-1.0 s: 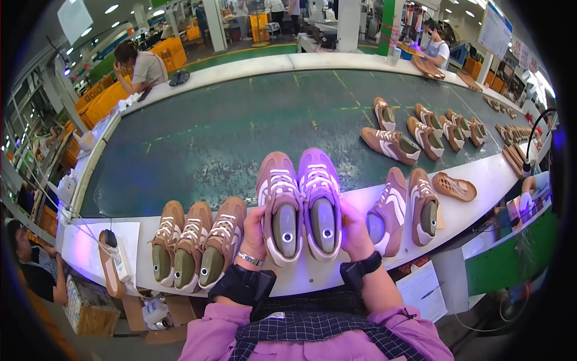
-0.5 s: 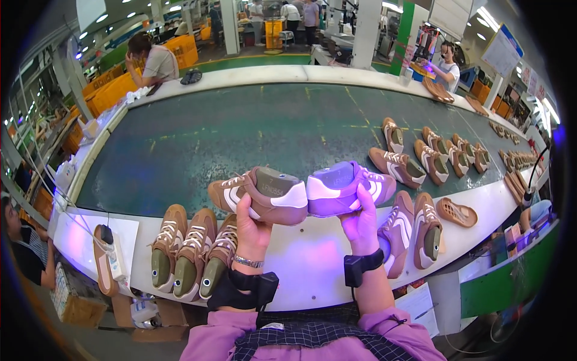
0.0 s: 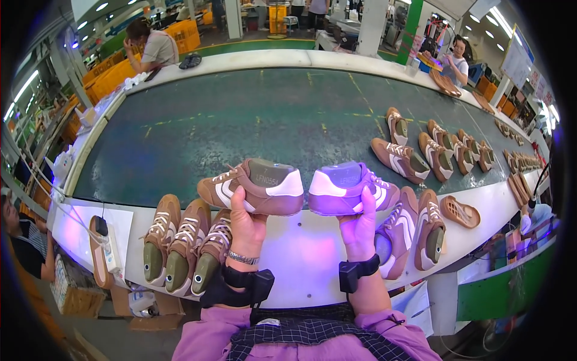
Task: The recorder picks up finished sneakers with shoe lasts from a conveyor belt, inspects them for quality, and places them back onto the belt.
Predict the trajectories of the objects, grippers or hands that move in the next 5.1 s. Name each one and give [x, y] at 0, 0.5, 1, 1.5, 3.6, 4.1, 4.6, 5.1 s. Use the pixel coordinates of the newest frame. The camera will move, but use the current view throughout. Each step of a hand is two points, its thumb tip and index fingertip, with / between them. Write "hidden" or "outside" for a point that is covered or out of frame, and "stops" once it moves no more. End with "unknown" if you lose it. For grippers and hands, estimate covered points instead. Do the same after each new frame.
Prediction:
brown sneaker with white stripes and last: [252, 189] [254, 190] [253, 191] [252, 191] [253, 243] [241, 247] [219, 251] [246, 240]
brown sneaker with white stripes and last: [352, 190] [349, 192] [349, 192] [349, 192] [339, 235] [350, 234] stops
left hand: [238, 186]/[246, 178] [240, 188]/[249, 178] [240, 189]/[249, 179] [240, 191]/[248, 181] [240, 235]/[273, 238] [228, 251]/[244, 242] [204, 258]/[206, 250] [236, 250]/[235, 235]

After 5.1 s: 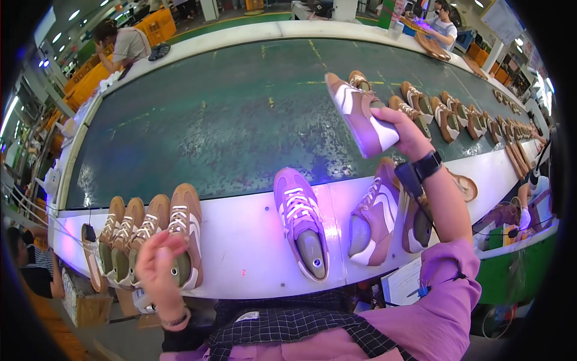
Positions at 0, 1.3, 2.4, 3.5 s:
brown sneaker with white stripes and last: [301, 222] [304, 183] [303, 201] [306, 219]
brown sneaker with white stripes and last: [361, 116] [252, 189] [263, 195] [262, 197]
left hand: [168, 246]/[169, 231] [229, 193]/[267, 179] [244, 187]/[261, 182] [241, 187]/[264, 184]
right hand: [374, 111]/[362, 114] [323, 231]/[327, 188] [323, 176]/[295, 183] [327, 206]/[298, 206]

